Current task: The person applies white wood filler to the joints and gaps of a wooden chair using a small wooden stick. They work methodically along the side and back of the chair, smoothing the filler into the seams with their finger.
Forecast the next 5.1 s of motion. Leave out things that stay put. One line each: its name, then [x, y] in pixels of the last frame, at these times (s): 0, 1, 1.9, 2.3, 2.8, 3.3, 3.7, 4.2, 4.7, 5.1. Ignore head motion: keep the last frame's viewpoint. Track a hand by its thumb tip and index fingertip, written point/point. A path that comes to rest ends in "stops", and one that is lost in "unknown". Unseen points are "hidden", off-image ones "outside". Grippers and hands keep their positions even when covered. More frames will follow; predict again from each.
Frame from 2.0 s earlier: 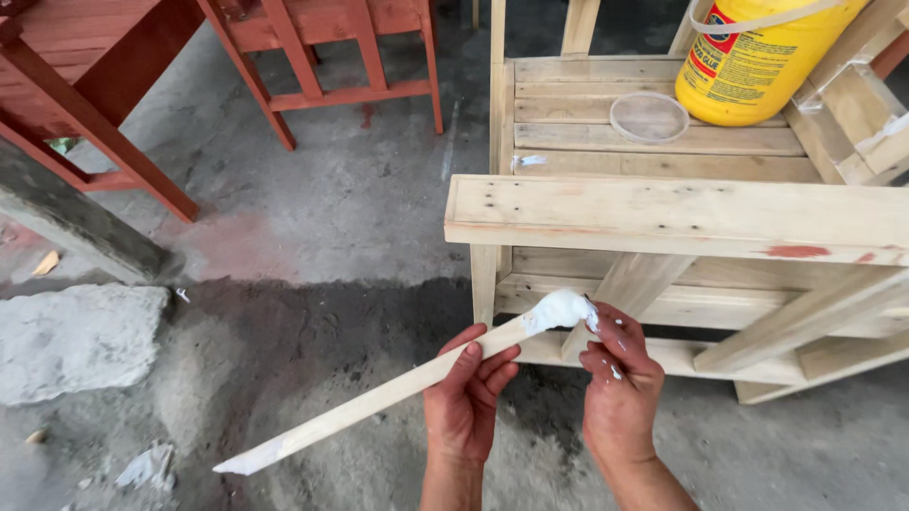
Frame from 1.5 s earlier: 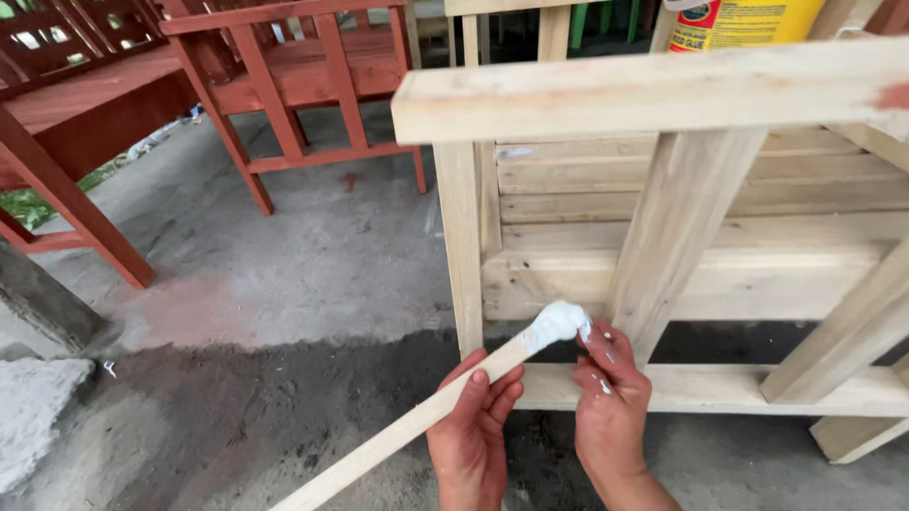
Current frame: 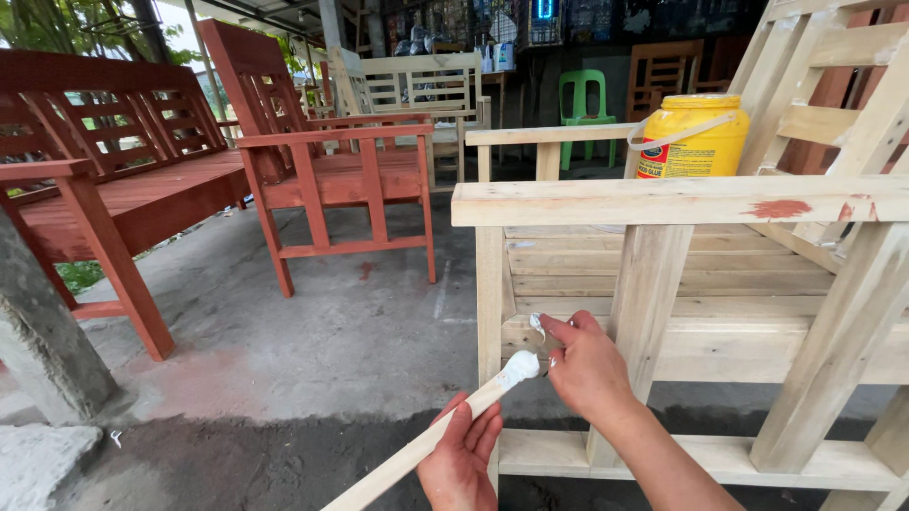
wooden stick tipped with white filler: [415, 451] [421, 451] [419, 452] [425, 454] [417, 458] [416, 456] [411, 461] stops
left hand: [460, 406]/[465, 396] [441, 421]/[446, 412] [443, 421]/[447, 411] [455, 423]/[458, 413] [448, 422]/[452, 413] stops
right hand: [559, 353]/[540, 319] [553, 374]/[530, 339] [550, 352]/[536, 323] [545, 327]/[519, 306] [550, 335]/[514, 317] [538, 327]/[517, 310] [550, 332]/[513, 321] [576, 410]/[563, 375] [563, 428]/[581, 374] [549, 434]/[556, 372]

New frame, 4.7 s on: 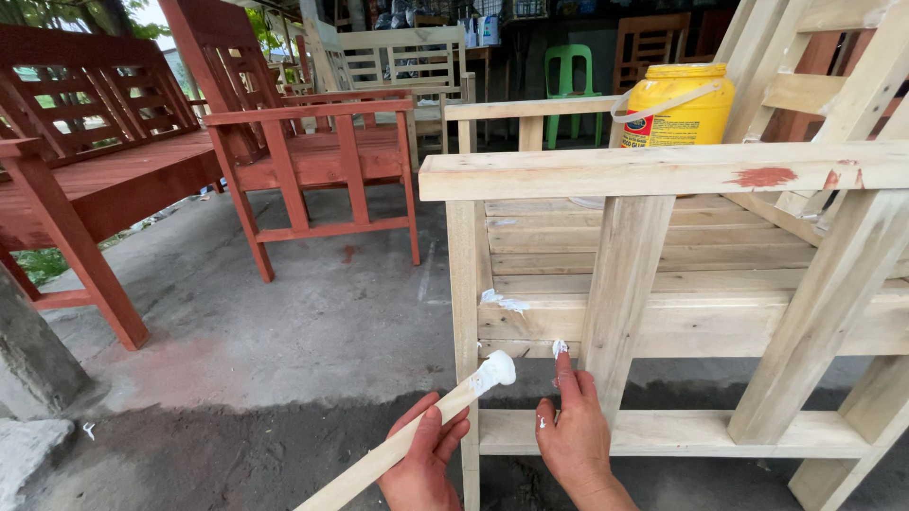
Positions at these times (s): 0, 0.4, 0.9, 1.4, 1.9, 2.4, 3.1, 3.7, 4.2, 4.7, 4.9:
wooden stick tipped with white filler: [391, 451] [391, 450] [391, 447] [387, 444] [389, 445] [390, 442] [357, 469] [358, 467] [363, 466] [388, 470] [389, 471]
left hand: [428, 410]/[429, 400] [428, 408]/[430, 399] [428, 406]/[429, 393] [422, 405]/[424, 394] [421, 407]/[422, 394] [428, 403]/[428, 392] [432, 394]/[431, 379] [432, 395]/[429, 380] [434, 397]/[432, 381] [448, 402]/[443, 389] [450, 405]/[449, 393]
right hand: [545, 406]/[564, 353] [532, 414]/[539, 352] [529, 414]/[524, 358] [514, 414]/[519, 347] [518, 416]/[531, 354] [524, 415]/[539, 354] [519, 408]/[532, 343] [514, 416]/[522, 353] [516, 400]/[511, 363] [527, 401]/[520, 369] [534, 401]/[527, 370]

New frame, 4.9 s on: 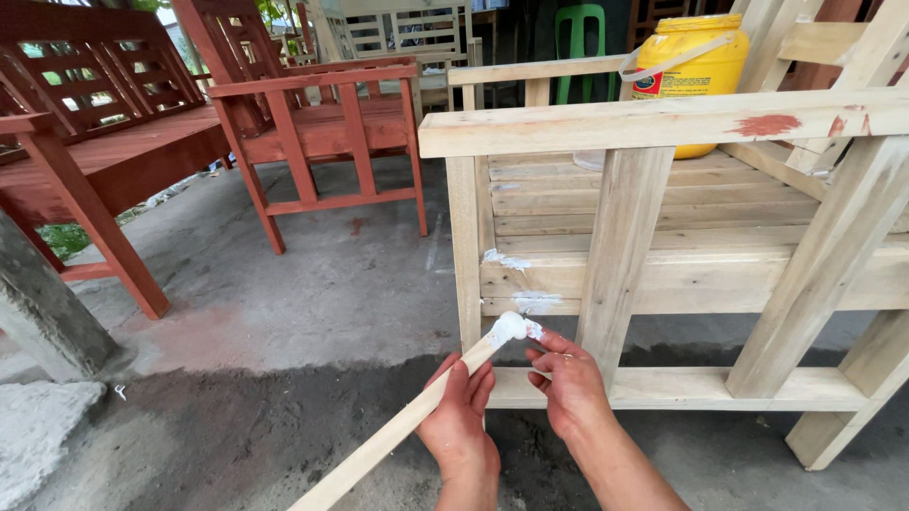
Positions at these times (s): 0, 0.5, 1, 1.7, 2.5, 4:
left hand: [456, 366]/[456, 355] [455, 377]/[457, 369] [448, 368]/[446, 361] [439, 370]/[438, 361] [441, 368]/[440, 360] [432, 371]/[430, 359]
right hand: [538, 363]/[532, 333] [545, 382]/[519, 340] [550, 380]/[538, 340] [540, 375]/[527, 332] [538, 366]/[568, 309] [525, 365]/[525, 307]

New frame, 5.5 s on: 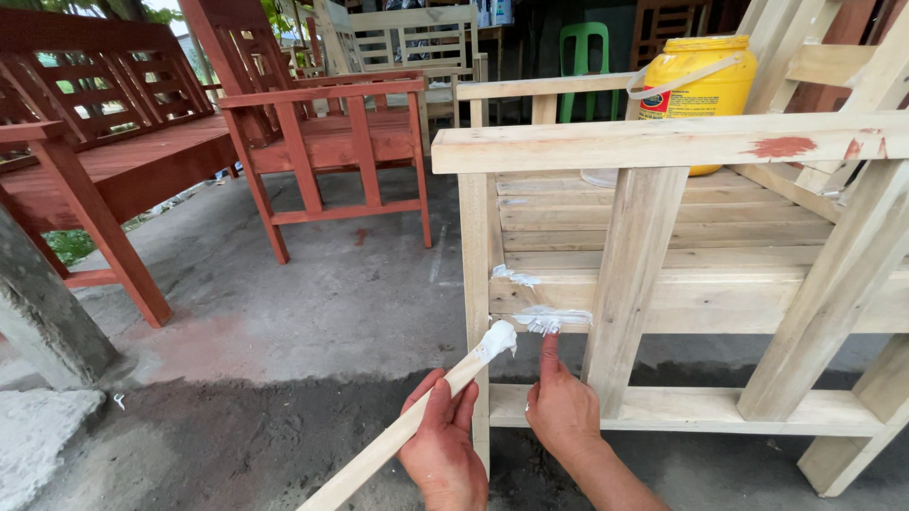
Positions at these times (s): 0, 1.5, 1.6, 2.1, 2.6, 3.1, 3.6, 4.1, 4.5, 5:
left hand: [437, 385]/[437, 374] [414, 390]/[416, 379] stops
right hand: [537, 390]/[562, 327] [514, 360]/[503, 329] [519, 346]/[507, 325] [515, 356]/[492, 327] [513, 379]/[508, 326] [521, 372]/[501, 322] [522, 375]/[496, 319] [542, 385]/[546, 325] [541, 381]/[575, 320] [510, 383]/[507, 323]

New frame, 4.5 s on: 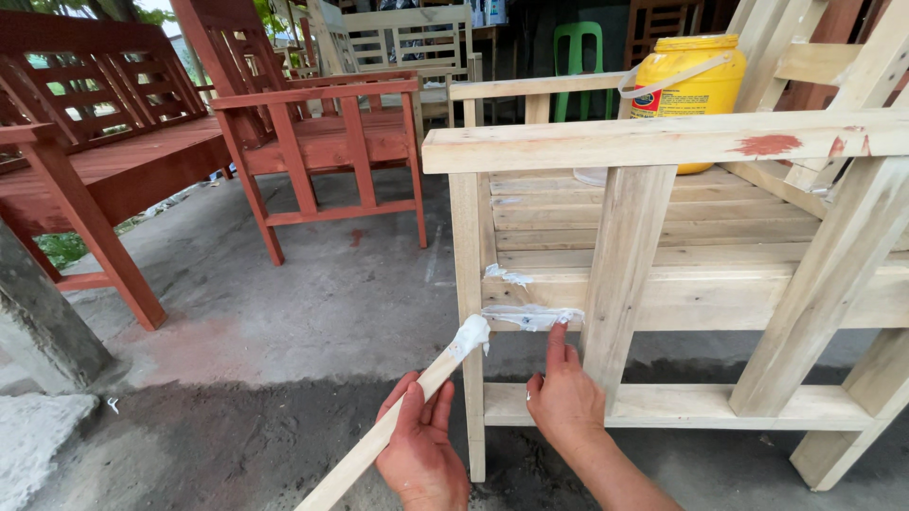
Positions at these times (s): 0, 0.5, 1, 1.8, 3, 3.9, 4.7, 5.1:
right hand: [537, 379]/[569, 319] [505, 382]/[502, 322] [523, 378]/[555, 315] [532, 367]/[546, 308] [532, 326]/[526, 272] [509, 319]/[504, 260] [520, 320]/[490, 279] [522, 364]/[494, 314]

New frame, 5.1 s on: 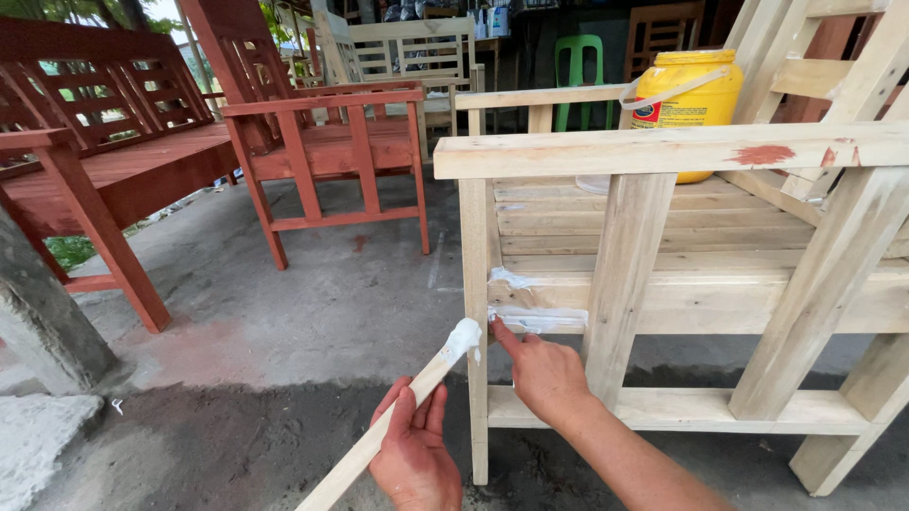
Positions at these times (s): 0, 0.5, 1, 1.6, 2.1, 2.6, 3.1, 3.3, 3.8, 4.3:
wooden stick tipped with white filler: [382, 429] [386, 428] [389, 429] [386, 429] [392, 436] [401, 448] [413, 457] [416, 460] [417, 477] [399, 481]
left hand: [400, 395]/[403, 383] [403, 396]/[407, 383] [409, 395]/[412, 383] [405, 393]/[409, 382] [416, 397]/[419, 386] [425, 414]/[427, 400] [432, 421]/[432, 411] [437, 426]/[438, 416] [441, 443]/[446, 435] [424, 446]/[428, 439]
right hand: [524, 368]/[496, 319] [533, 392]/[517, 329] [542, 397]/[560, 333] [536, 401]/[541, 338] [532, 389]/[532, 333] [524, 410]/[505, 380] [519, 409]/[510, 370] [522, 422]/[510, 374] [550, 411]/[534, 394] [531, 403]/[507, 382]

